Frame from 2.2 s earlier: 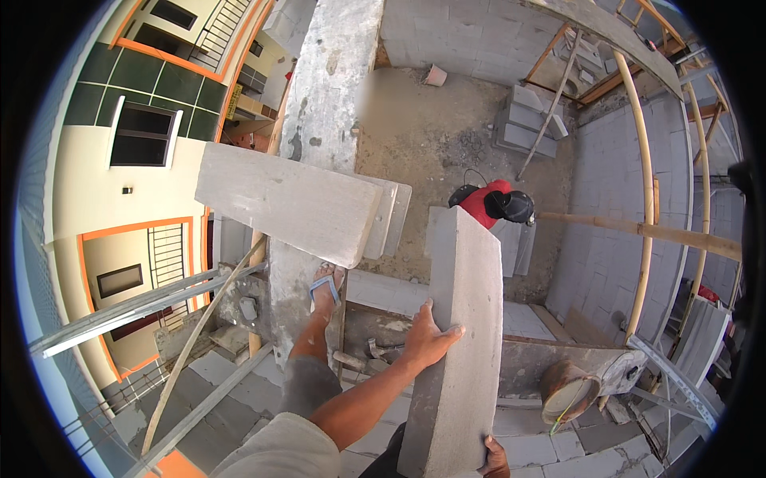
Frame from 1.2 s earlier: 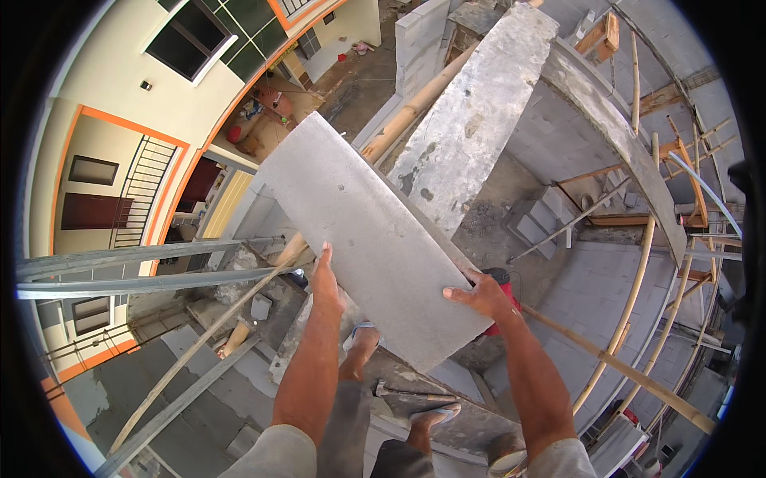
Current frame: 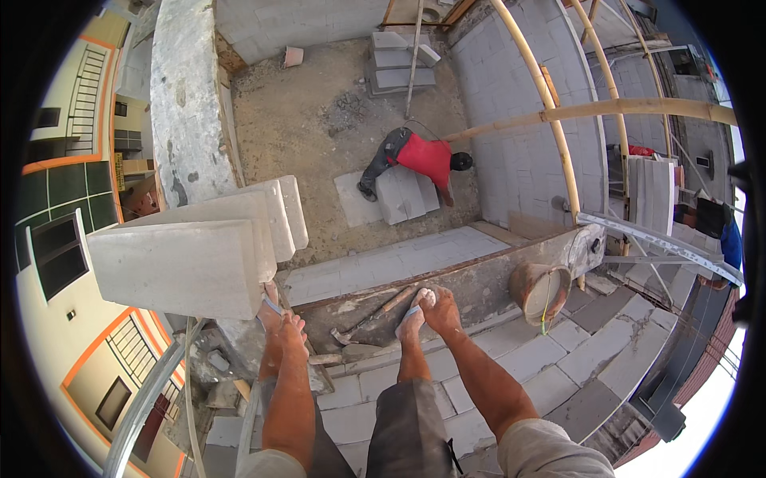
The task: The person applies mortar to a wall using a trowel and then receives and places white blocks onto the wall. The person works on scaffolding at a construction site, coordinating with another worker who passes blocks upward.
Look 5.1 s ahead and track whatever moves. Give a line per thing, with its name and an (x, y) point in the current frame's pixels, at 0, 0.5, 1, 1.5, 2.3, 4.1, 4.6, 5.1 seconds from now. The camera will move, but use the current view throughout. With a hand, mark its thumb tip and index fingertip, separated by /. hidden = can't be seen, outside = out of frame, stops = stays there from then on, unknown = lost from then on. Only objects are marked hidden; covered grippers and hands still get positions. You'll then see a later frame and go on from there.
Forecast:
white concrete block with a ridge: hidden hidden hidden hidden (455, 214) (428, 271) (394, 314) (166, 311)
left hand: (282, 312)/(288, 312) (356, 276)/(350, 279) (375, 279)/(365, 283) (370, 278)/(358, 280) (375, 282)/(369, 286) (408, 231)/(394, 238) (377, 286)/(334, 276) (138, 339)/(137, 327)
right hand: (418, 299)/(436, 285) (441, 315)/(450, 309) (451, 315)/(457, 312) (444, 314)/(449, 310) (462, 289)/(468, 286) (484, 322)/(470, 313) (474, 411)/(455, 396) (301, 359)/(307, 309)

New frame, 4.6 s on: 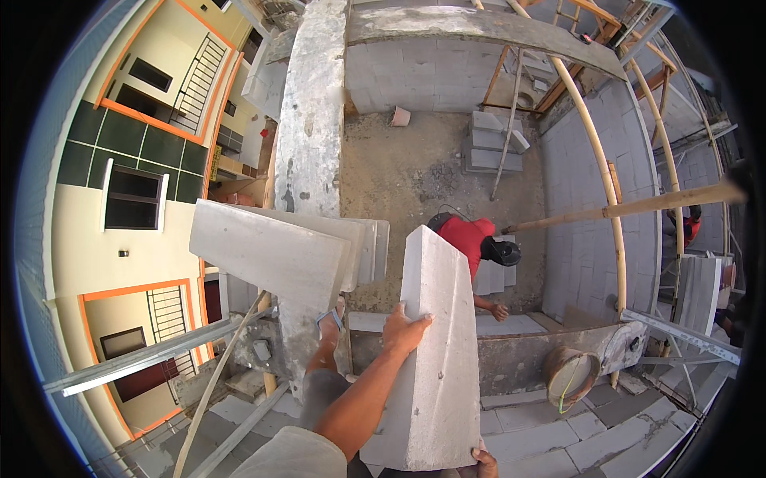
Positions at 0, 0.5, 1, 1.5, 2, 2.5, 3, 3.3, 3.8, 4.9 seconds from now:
white concrete block with a ridge: (437, 347) (268, 274) (243, 255) (249, 254) (252, 264) stops
white concrete block with a dark stain: hidden hidden hidden hidden hidden hidden (505, 276) (505, 276) (481, 308) (478, 394)
left hand: (431, 317)/(400, 304) (233, 282)/(228, 278) (225, 277)/(232, 274) (231, 277)/(236, 280) (236, 296)/(249, 297) (364, 341)/(357, 339) (405, 319)/(394, 323) (411, 300)/(396, 319) (455, 271)/(452, 278) (438, 377)/(427, 375)
right hand: (474, 449)/(462, 436) (365, 333)/(378, 310) (298, 262)/(314, 244) (295, 257)/(308, 250) (436, 336)/(453, 332) (471, 363)/(478, 363) (504, 342)/(523, 341) (510, 307)/(525, 318) (520, 290)/(503, 305) (517, 393)/(500, 398)

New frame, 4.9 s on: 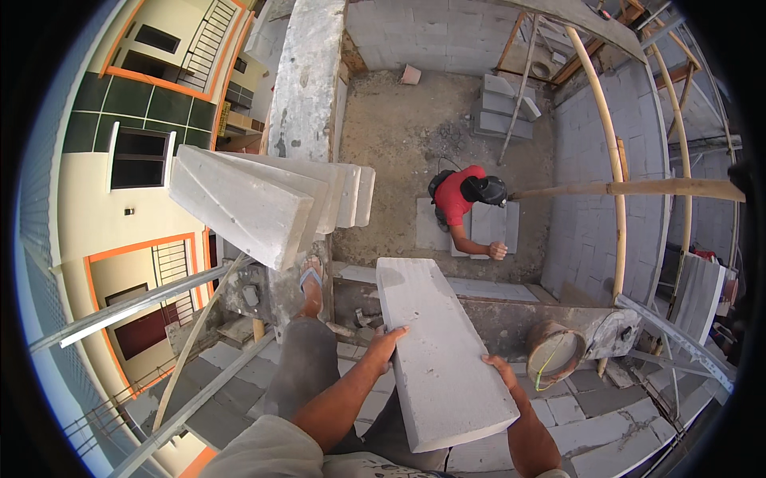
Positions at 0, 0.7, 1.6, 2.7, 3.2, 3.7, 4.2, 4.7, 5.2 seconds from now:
white concrete block with a dark stain: (443, 353) (303, 315) (284, 252) (305, 253) (279, 261) stops
white concrete block: hidden hidden hidden hidden hidden (418, 199) (418, 199) (427, 187) (412, 240)
left hand: (406, 329)/(398, 326) (290, 317)/(278, 327) (282, 265)/(272, 273) (315, 277)/(308, 278) (269, 271)/(279, 270) (249, 237)/(262, 222) (248, 227)/(257, 227) (247, 227)/(255, 226) (321, 288)/(332, 287)
right hand: (484, 358)/(468, 361) (402, 294)/(404, 304) (363, 232)/(363, 243) (389, 224)/(385, 230) (383, 224)/(396, 221) (310, 180)/(339, 172) (439, 242)/(461, 205) (450, 199)/(467, 176) (480, 273)/(525, 226)

